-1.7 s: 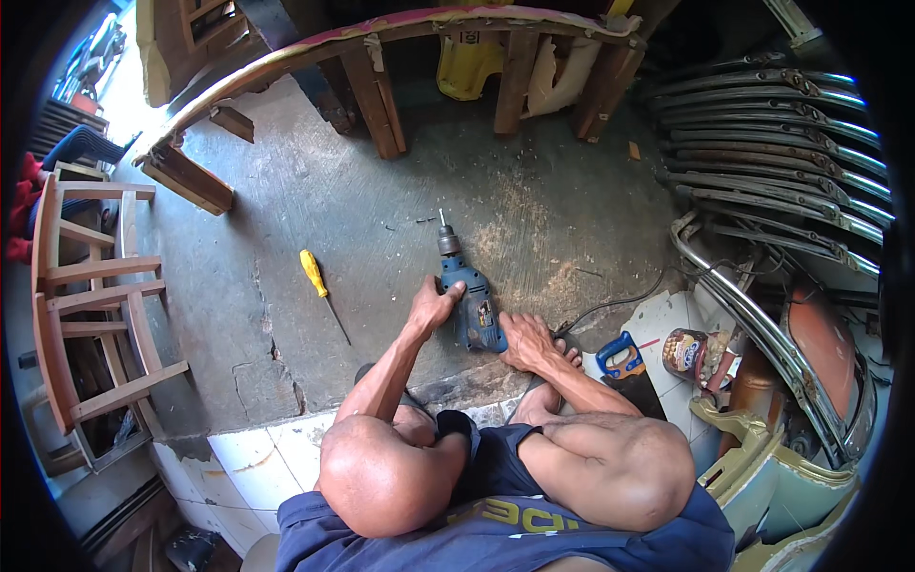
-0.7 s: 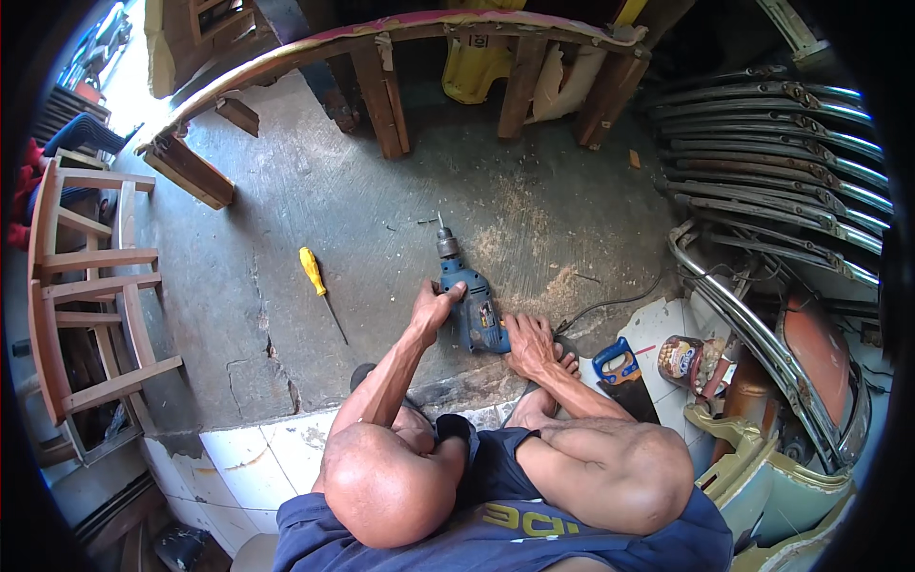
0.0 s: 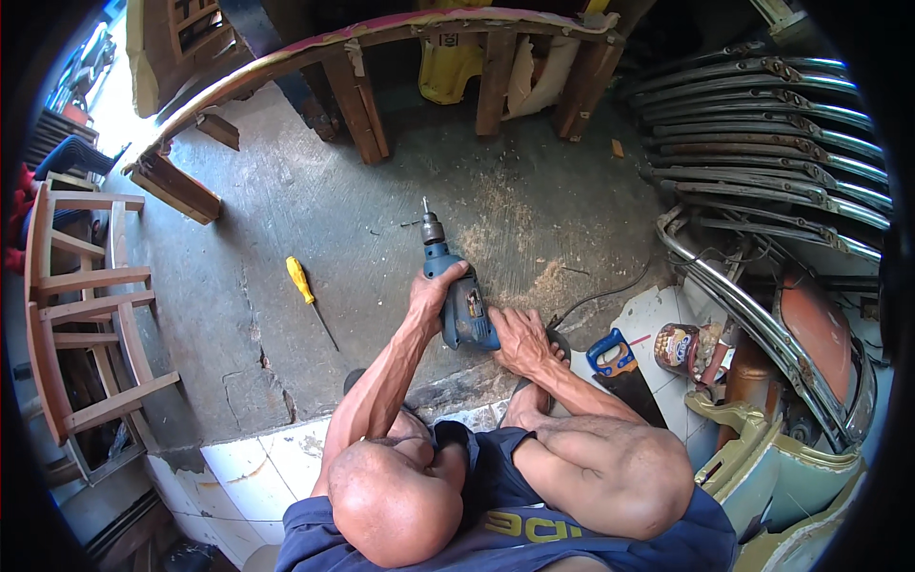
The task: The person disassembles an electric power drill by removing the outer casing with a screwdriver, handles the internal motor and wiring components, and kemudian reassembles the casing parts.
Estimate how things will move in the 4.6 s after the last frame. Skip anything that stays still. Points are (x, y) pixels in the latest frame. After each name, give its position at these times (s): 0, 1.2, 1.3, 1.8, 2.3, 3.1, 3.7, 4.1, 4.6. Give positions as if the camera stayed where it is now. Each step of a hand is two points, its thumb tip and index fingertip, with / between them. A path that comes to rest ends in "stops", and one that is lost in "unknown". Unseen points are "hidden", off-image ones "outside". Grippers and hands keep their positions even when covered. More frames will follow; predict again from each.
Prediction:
blue electric power drill: (459, 296) (473, 301) (471, 302) (476, 301) (480, 303) (470, 298) (474, 296) (478, 296) (486, 296)
left hand: (472, 267)/(457, 268) (491, 288)/(460, 267) (490, 291)/(460, 268) (497, 302)/(468, 270) (499, 304)/(470, 270) unknown
right hand: (500, 343)/(495, 305) (497, 347)/(498, 318) (497, 353)/(501, 321) (498, 356)/(499, 310) (501, 351)/(513, 311) stops

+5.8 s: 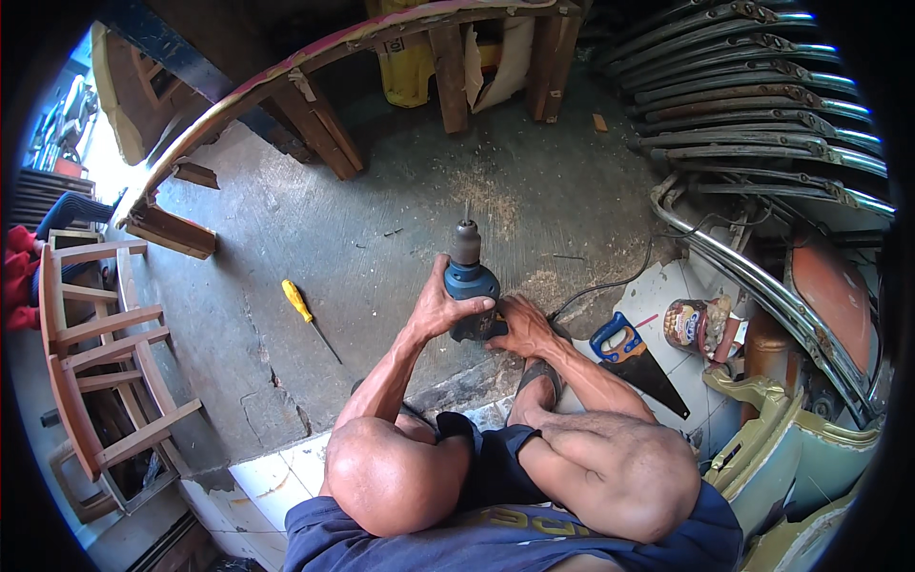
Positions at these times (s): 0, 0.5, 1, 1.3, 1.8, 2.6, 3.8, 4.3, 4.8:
blue electric power drill: (473, 295) (473, 294) (472, 294) (466, 300) (464, 299) (466, 308) (458, 306) (455, 320) (439, 309)
left hand: (492, 304)/(462, 263) (490, 303)/(460, 262) (467, 274)/(450, 247) (445, 264)/(444, 250) (446, 261)/(442, 246) (451, 288)/(460, 267) (420, 264)/(431, 255) (426, 289)/(421, 282) (411, 293)/(405, 295)
right hand: (490, 345)/(495, 308) (501, 343)/(503, 308) (499, 341)/(498, 304) (501, 344)/(496, 308) (499, 343)/(495, 307) (503, 306)/(503, 306) (496, 316)/(501, 315) (532, 262)/(531, 255) (400, 238)/(395, 231)

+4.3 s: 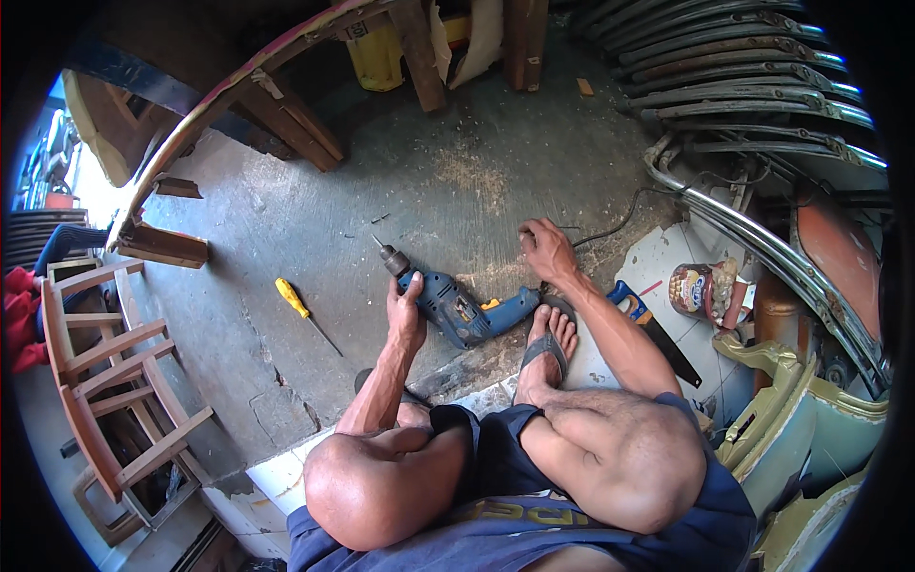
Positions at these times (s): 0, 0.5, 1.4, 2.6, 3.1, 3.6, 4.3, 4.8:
blue electric power drill: (449, 305) (433, 295) (441, 298) stops
left hand: (417, 276)/(413, 269) (403, 282)/(398, 284) (413, 305)/(415, 311) (414, 314)/(421, 321) (344, 241)/(345, 233) (354, 265)/(353, 269) (402, 292)/(401, 285) (403, 291)/(402, 283)
right hand: (523, 240)/(521, 232) (387, 228)/(382, 221) (408, 236)/(405, 224) (412, 273)/(413, 269) (410, 275)/(416, 272) (403, 262)/(420, 258) (431, 268)/(439, 266) (432, 273)/(437, 270)

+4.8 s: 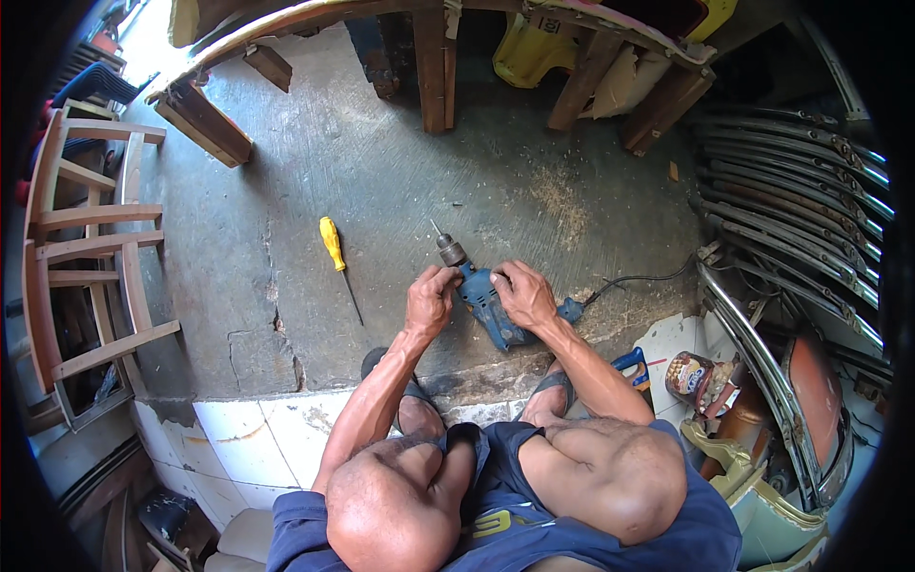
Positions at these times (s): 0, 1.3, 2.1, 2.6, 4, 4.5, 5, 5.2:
yellow-handled screwdriver: (339, 262) (520, 259) (514, 275) (508, 275) (493, 264) (491, 250) (489, 262) (499, 261)
left hand: (455, 281)/(457, 274) (468, 271)/(466, 245) (470, 279)/(470, 261) (470, 278)/(470, 261) (484, 267)/(482, 257) (473, 266)/(474, 257) stops
right hand: (496, 277)/(498, 275) (530, 265)/(536, 254) (522, 282)/(532, 275) (516, 281)/(526, 275) (496, 280)/(489, 247) (509, 267)/(518, 254) (512, 282)/(511, 248) (509, 285)/(508, 257)

